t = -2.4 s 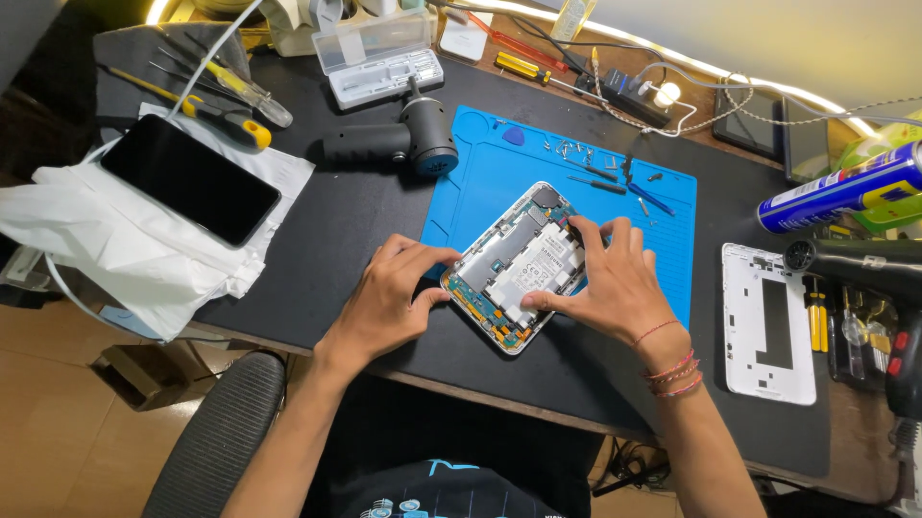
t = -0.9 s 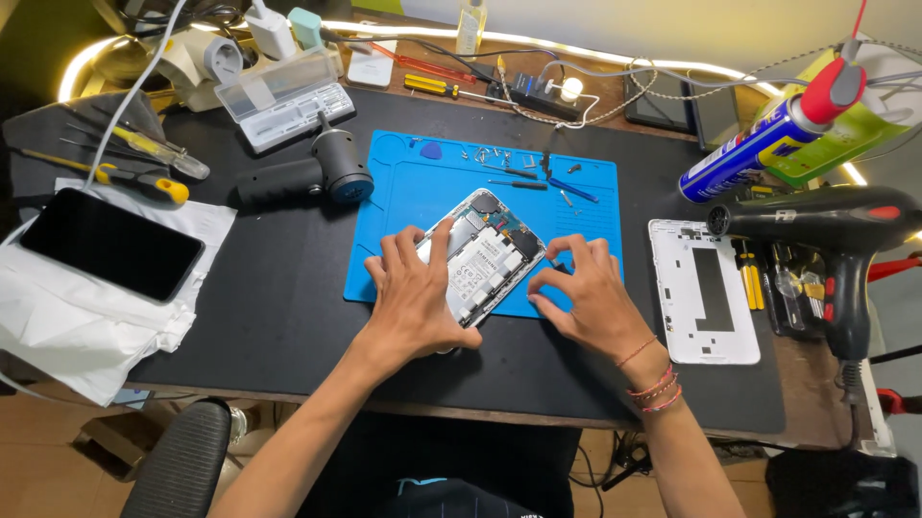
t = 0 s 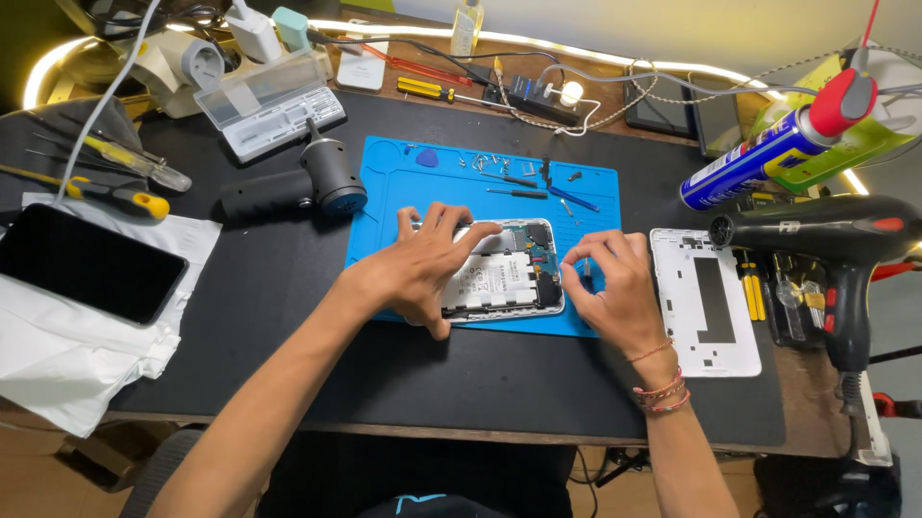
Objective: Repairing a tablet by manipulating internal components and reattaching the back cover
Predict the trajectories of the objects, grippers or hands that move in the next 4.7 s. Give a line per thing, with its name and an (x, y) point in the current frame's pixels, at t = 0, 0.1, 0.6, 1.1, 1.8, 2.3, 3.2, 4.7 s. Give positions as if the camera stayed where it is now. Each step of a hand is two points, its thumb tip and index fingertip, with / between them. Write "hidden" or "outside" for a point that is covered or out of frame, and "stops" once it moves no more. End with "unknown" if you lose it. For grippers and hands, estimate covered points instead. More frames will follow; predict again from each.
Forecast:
opened tablet with exposed battery: (487, 270) (483, 270) (483, 270) (482, 270) (472, 271) stops
left hand: (435, 336)/(497, 226) (434, 332)/(494, 227) (455, 325)/(459, 247) (444, 328)/(457, 257) (400, 335)/(409, 317) (411, 330)/(411, 326) (419, 336)/(419, 330) (415, 321)/(412, 331)
right hand: (567, 264)/(570, 268) (552, 268)/(553, 272) (496, 305)/(489, 303) (503, 293)/(492, 295) (442, 319)/(439, 319) (426, 327)/(424, 325) (429, 327)/(425, 327) (452, 305)/(449, 305)

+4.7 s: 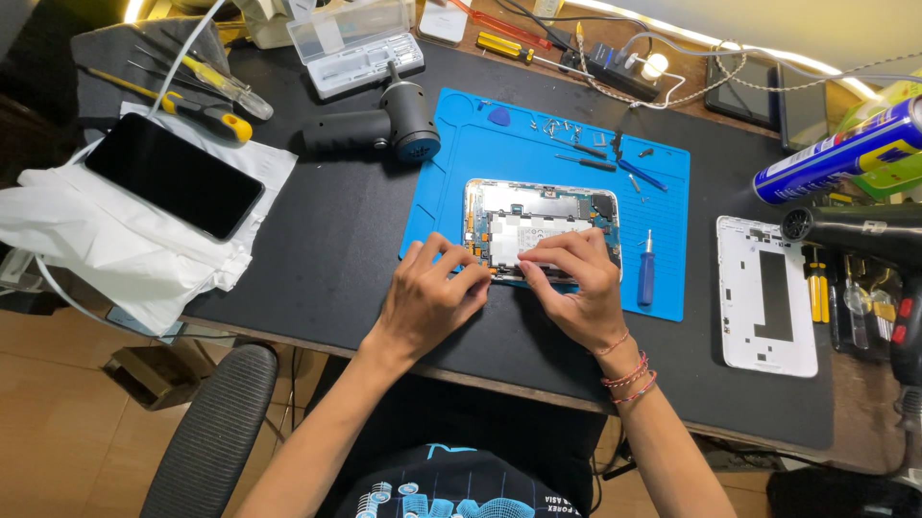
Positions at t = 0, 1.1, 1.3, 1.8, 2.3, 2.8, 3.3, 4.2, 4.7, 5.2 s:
white tablet back cover: (765, 296) (765, 296) (765, 296) (765, 296) (765, 296) (765, 296) (790, 310) (712, 315) (600, 219) (504, 164)
left hand: (481, 272)/(478, 281) (482, 275)/(483, 284) (482, 274)/(486, 281) (482, 287)/(473, 220) (480, 285)/(475, 222) (670, 345)/(715, 323) (707, 333)/(780, 301) (657, 265)/(664, 199) (534, 193)/(535, 152) (438, 153)/(427, 132)
right hand: (523, 259)/(520, 259) (516, 278)/(510, 280) (513, 280)/(509, 281) (580, 243)/(578, 235) (582, 259)/(595, 228) (721, 335)/(744, 342) (766, 358)/(781, 370) (817, 327)/(806, 338) (702, 197)/(697, 188) (613, 251)/(631, 204)

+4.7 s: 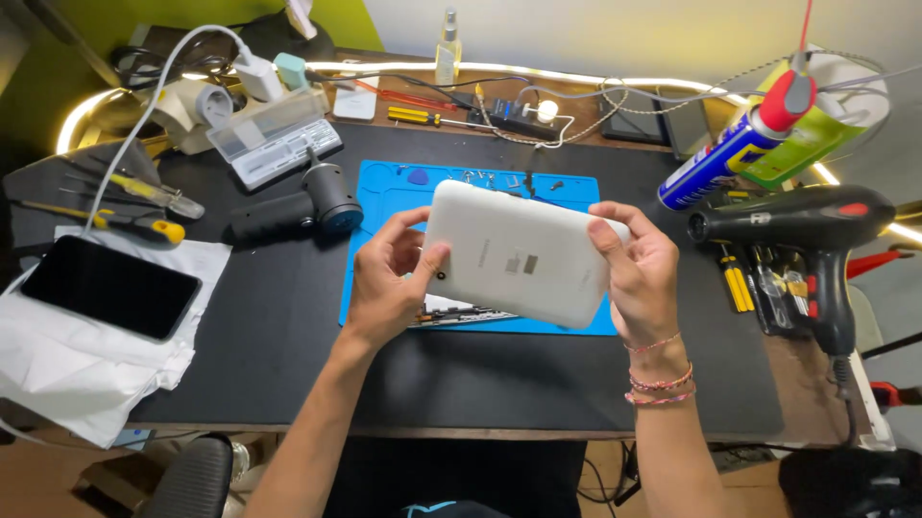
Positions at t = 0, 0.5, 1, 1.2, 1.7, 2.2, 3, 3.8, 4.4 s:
white tablet back cover: (519, 255) (428, 219) (452, 241) (449, 233) (457, 238) (460, 241) (484, 264) (473, 254) (476, 267)
blue-handled precision screwdriver: (575, 292) (575, 292) (567, 282) (580, 275) (596, 262) (600, 266) (605, 273) stops
left hand: (444, 245)/(440, 210) (360, 223)/(350, 204) (390, 238)/(381, 221) (385, 233)/(375, 218) (398, 238)/(386, 223) (402, 241)/(392, 225) (430, 262)/(421, 239) (414, 260)/(393, 220) (409, 260)/(396, 237)
right hand: (593, 223)/(591, 216) (537, 282)/(545, 237) (561, 297)/(567, 269) (575, 287)/(581, 263) (589, 267)/(599, 246) (567, 267)/(571, 267) (644, 256)/(648, 260) (523, 279)/(537, 214) (526, 286)/(537, 225)

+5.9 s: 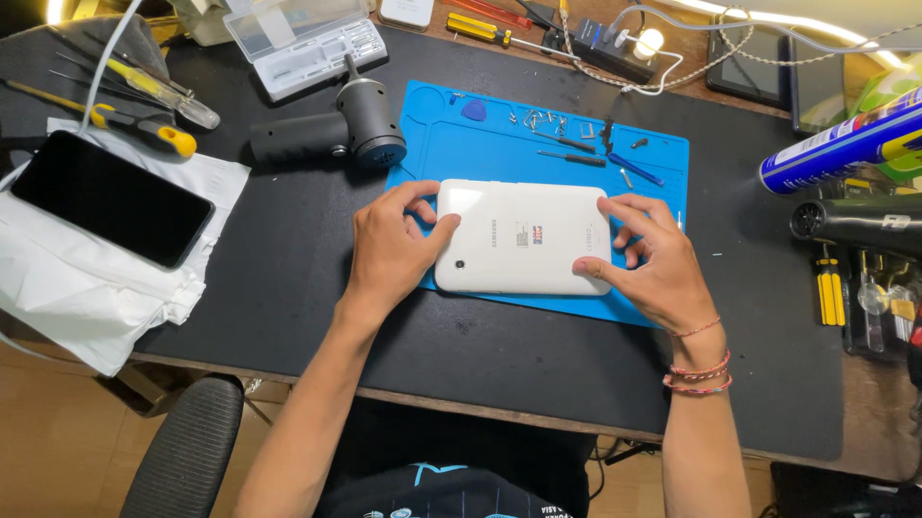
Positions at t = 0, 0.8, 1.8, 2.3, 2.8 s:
left hand: (451, 219)/(439, 188) (539, 226)/(559, 189) (538, 229)/(557, 186) (538, 232)/(507, 196) (549, 212)/(504, 188)
right hand: (577, 265)/(600, 202) (574, 268)/(598, 204) (636, 158)/(638, 153) (641, 174)/(652, 178) (580, 192)/(583, 185)

